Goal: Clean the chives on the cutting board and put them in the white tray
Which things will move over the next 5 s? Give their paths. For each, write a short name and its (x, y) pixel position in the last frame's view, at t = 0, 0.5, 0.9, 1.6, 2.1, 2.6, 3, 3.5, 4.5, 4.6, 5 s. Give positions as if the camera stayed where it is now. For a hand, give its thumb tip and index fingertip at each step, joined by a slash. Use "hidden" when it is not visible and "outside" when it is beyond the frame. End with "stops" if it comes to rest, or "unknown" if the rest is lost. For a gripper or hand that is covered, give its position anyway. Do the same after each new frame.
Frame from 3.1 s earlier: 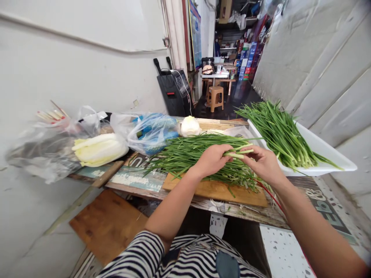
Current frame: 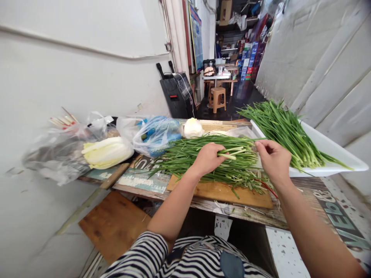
small bunch of chives: (224, 154) (228, 155) (216, 136) (295, 86) (288, 133) hidden hidden hidden hidden hidden hidden
left hand: (227, 156)/(227, 158) (227, 156)/(230, 157) (221, 134)/(223, 139) (325, 110)/(326, 109) (292, 143)/(303, 136) (276, 141)/(286, 141) (284, 134)/(288, 133) (292, 133)/(291, 134) (284, 135)/(280, 140) (287, 133)/(284, 138) (287, 129)/(285, 134)
right hand: (253, 146)/(249, 146) (242, 152)/(240, 156) (246, 155)/(251, 168) (273, 209)/(286, 192) (297, 217)/(290, 203) (291, 219)/(280, 208) (292, 215)/(285, 206) (300, 221)/(293, 212) (276, 184)/(269, 171) (272, 167)/(267, 158) (272, 163)/(270, 161)

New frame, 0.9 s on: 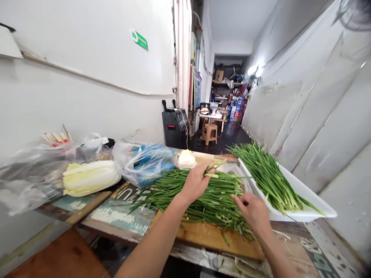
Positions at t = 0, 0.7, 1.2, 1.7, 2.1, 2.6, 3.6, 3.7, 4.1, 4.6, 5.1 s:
small bunch of chives: (210, 171) (268, 139) (270, 174) hidden hidden hidden hidden hidden hidden hidden hidden
left hand: (214, 169)/(215, 174) (292, 159)/(292, 158) (274, 183)/(282, 178) (260, 180)/(269, 181) (266, 174)/(270, 173) (273, 174)/(272, 175) (266, 176)/(264, 179) (269, 174)/(267, 178) (268, 170)/(267, 174) (231, 170)/(233, 174) (198, 208)/(198, 210)
right hand: (235, 192)/(241, 207) (264, 258)/(272, 235) (287, 269)/(278, 249) (282, 271)/(270, 256) (283, 267)/(274, 254) (291, 275)/(283, 262) (263, 226)/(256, 211) (259, 207)/(254, 197) (259, 202)/(257, 201) (261, 202)/(259, 188) (255, 180)/(262, 182)

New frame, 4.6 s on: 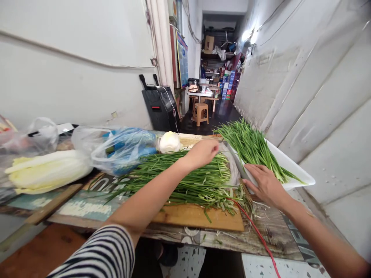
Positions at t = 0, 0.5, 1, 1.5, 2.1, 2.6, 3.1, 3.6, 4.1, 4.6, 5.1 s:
left hand: (213, 151)/(216, 155) (178, 192)/(180, 194) (178, 195)/(178, 196) (173, 195)/(176, 193) (173, 197)/(169, 198) (150, 202)/(153, 200) (170, 201)/(174, 195) (180, 232)/(184, 229) (184, 234)/(180, 233) (167, 195)/(173, 192) (196, 207)/(194, 207)
right hand: (244, 180)/(243, 166) (240, 158)/(247, 160) (247, 160)/(250, 165) (234, 171)/(236, 173) (197, 196)/(198, 197) (208, 226)/(206, 219) (217, 225)/(216, 221) (217, 227)/(216, 221) (198, 244)/(196, 242) (241, 213)/(239, 203) (202, 155)/(204, 150)

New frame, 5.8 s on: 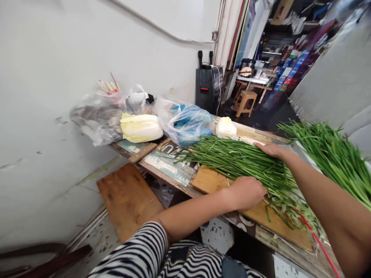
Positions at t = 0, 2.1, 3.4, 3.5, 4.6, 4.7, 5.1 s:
large pile of chives: (243, 162) (249, 171) (252, 173) stops
handful of chive stalks: hidden hidden hidden hidden hidden (303, 185) (281, 198)
left hand: (262, 197)/(258, 196) (245, 185)/(252, 162) (238, 187)/(241, 186) (244, 194)/(243, 194) (194, 167)/(194, 170) (197, 166)/(196, 168) (286, 202)/(286, 191)
right hand: (253, 143)/(262, 148) (281, 151)/(281, 154) (287, 216)/(285, 209) (289, 210)/(288, 205) unknown

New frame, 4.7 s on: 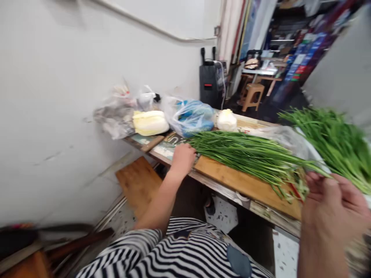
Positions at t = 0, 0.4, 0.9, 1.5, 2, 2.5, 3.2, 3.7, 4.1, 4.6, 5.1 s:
handful of chive stalks: (293, 160) (274, 173) (271, 177) (272, 176) (268, 182) (260, 183) (260, 182) (256, 171) (259, 192) (251, 180) (252, 182)
left hand: (200, 151)/(199, 154) (278, 176)/(280, 168) (214, 106)/(211, 100) (270, 138)/(272, 133) (273, 184)/(269, 181) (263, 187)/(265, 186) (261, 183)/(259, 191) (254, 172)/(259, 168) (256, 188)/(260, 191) (247, 174)/(258, 171) (246, 179)/(259, 181)
right hand: (330, 182)/(339, 180) (296, 185)/(296, 181) (301, 186)/(298, 184) (300, 189)/(300, 186) (284, 192)/(284, 188) (290, 187)/(285, 185) (280, 188)/(273, 182) (286, 180)/(283, 177) (272, 196)/(268, 197) (279, 181)/(275, 181) (261, 183)/(258, 183)

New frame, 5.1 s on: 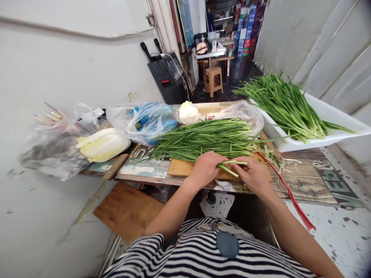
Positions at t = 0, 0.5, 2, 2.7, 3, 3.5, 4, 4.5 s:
handful of chive stalks: (224, 165) (220, 161) (227, 169) (227, 168) (227, 169) (227, 168) (228, 169) (230, 171)
left hand: (218, 165)/(230, 162) (213, 158)/(225, 151) (220, 167)/(231, 161) (227, 164)/(229, 158) (227, 165)/(230, 159) (225, 164)/(229, 158) (229, 166)/(231, 158) (228, 166)/(232, 161)
right hand: (230, 163)/(229, 164) (249, 156)/(246, 154) (242, 164)/(236, 162) (249, 158)/(247, 157) (241, 163)/(238, 163) (257, 149)/(257, 160) (243, 158)/(242, 156) (255, 145)/(252, 146)

